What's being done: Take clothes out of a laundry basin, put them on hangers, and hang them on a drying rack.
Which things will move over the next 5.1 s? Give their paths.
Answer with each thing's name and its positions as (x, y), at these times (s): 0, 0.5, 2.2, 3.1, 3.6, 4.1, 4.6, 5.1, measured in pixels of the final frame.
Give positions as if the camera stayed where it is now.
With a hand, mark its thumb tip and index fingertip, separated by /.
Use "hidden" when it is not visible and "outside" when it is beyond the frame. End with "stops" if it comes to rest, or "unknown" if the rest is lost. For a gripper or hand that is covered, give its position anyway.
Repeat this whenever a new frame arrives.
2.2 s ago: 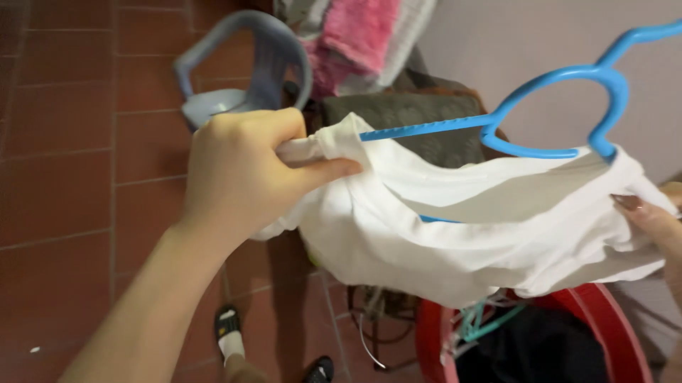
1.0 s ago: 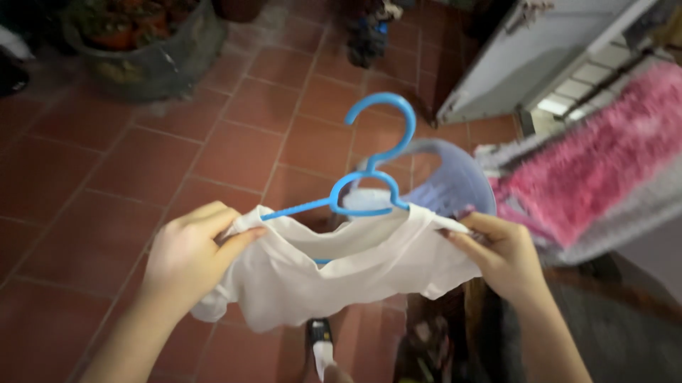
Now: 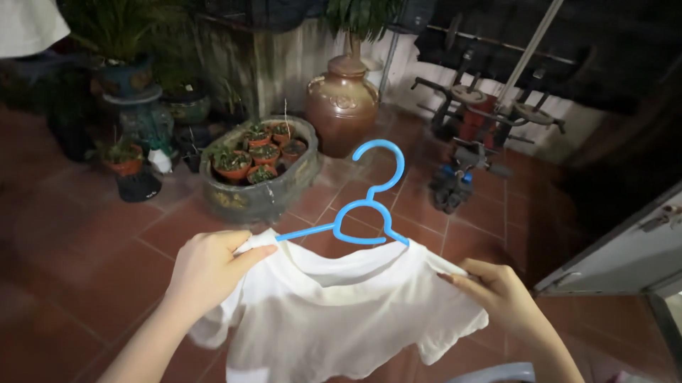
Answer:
white t-shirt: (336, 314) (346, 187) outside outside outside outside outside outside
blue plastic hanger: (364, 207) (366, 96) outside outside outside outside outside hidden
left hand: (274, 250)/(225, 267) (298, 134)/(280, 141) outside outside unknown
right hand: (450, 279)/(463, 296) (430, 160)/(431, 167) outside outside outside outside outside outside

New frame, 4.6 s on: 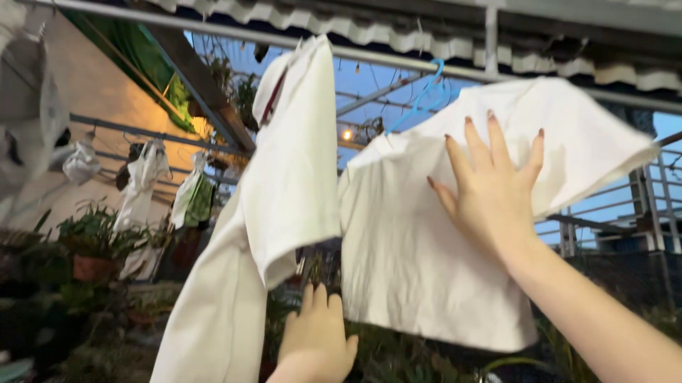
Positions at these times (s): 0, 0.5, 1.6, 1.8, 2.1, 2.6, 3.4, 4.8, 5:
white t-shirt: (448, 223) (500, 266) hidden hidden hidden hidden hidden hidden hidden
left hand: (353, 335)/(335, 302) outside unknown
right hand: (435, 184)/(450, 140) outside/(474, 349) unknown

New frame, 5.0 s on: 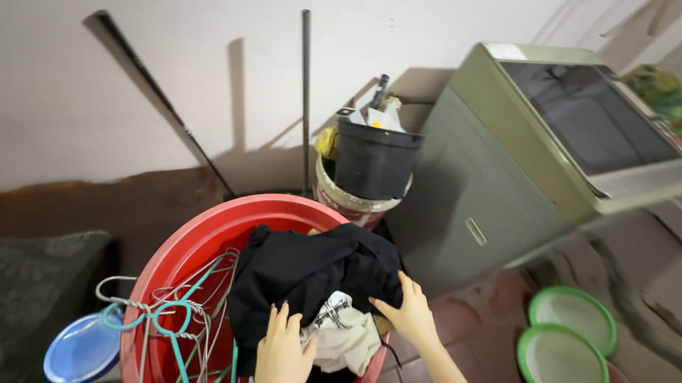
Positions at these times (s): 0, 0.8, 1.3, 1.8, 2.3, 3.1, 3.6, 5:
black trousers: (309, 271) (316, 261) (332, 249) (343, 250) (314, 268) (326, 262) (341, 237) (313, 283)
left hand: (314, 337)/(300, 317) (285, 304)/(250, 285) (301, 281)/(289, 256) (291, 276)/(294, 279) (316, 307)/(319, 296) (316, 312)/(262, 275) (268, 281)/(253, 261) (276, 339)/(266, 306)
right hand: (372, 301)/(398, 273) (368, 248)/(387, 255) (377, 208)/(384, 216) (414, 178)/(420, 192) (353, 321)/(320, 257) (373, 227)/(367, 233) (396, 169)/(388, 169) (384, 287)/(385, 290)

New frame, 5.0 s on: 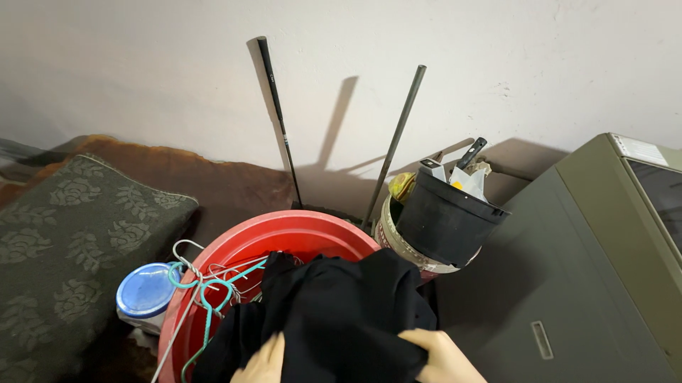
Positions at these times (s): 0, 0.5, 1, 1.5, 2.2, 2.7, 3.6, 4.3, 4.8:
black trousers: (336, 319) (332, 313) (328, 315) (321, 314) (333, 297) (332, 285) (311, 283) (356, 285) (359, 275)
left hand: (283, 359)/(286, 321) (294, 379)/(302, 350) (263, 376)/(288, 338) (248, 370)/(275, 330) (328, 341)/(292, 289) (289, 296)/(292, 296) (303, 217)/(274, 225) (326, 324)/(290, 282) (274, 297)/(273, 297)
right hand: (404, 358)/(404, 362) (340, 376)/(332, 352) (369, 321)/(364, 342) (389, 281)/(384, 277) (358, 249)/(362, 268) (374, 242)/(382, 243) (335, 350)/(336, 289) (388, 226)/(380, 240) (444, 206)/(433, 200)

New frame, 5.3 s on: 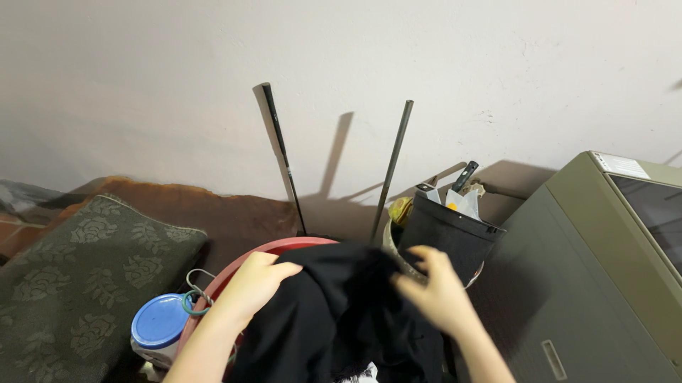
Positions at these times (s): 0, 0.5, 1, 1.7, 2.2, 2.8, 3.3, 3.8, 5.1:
black trousers: (325, 309) (317, 316) (339, 304) (338, 294) (345, 286) (345, 311) (357, 315) (373, 315) (369, 328)
left hand: (295, 271)/(316, 262) (310, 260)/(316, 266) (301, 272)/(304, 256) (329, 365)/(300, 350) (263, 279)/(262, 297) (319, 319)/(297, 338) (362, 368)/(347, 382) (366, 340)/(360, 333) (306, 266)/(286, 280)
right hand: (397, 282)/(409, 253) (326, 357)/(343, 300) (376, 266)/(375, 275) (374, 232)/(371, 249) (450, 214)/(445, 216) (377, 293)/(388, 277) (346, 346)/(353, 365) (348, 379)/(352, 377) (420, 335)/(433, 355)

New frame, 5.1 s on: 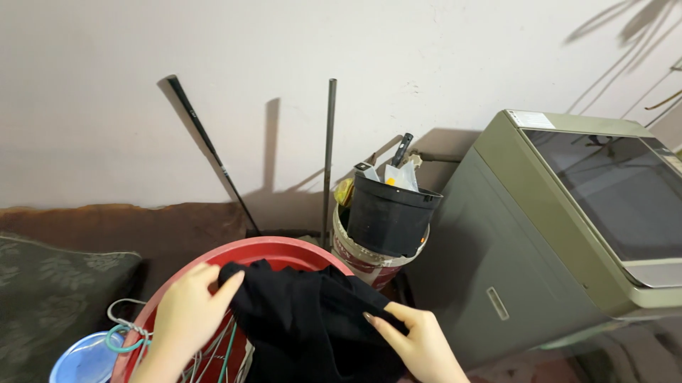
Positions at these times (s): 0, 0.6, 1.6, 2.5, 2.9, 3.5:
black trousers: (314, 324) (302, 329) (284, 321) outside hidden hidden
left hand: (239, 275)/(220, 294) (275, 328)/(279, 323) (180, 322)/(187, 311) unknown
right hand: (367, 319)/(381, 335) (322, 326)/(322, 322) (350, 266)/(340, 267) (391, 184)/(427, 207) unknown

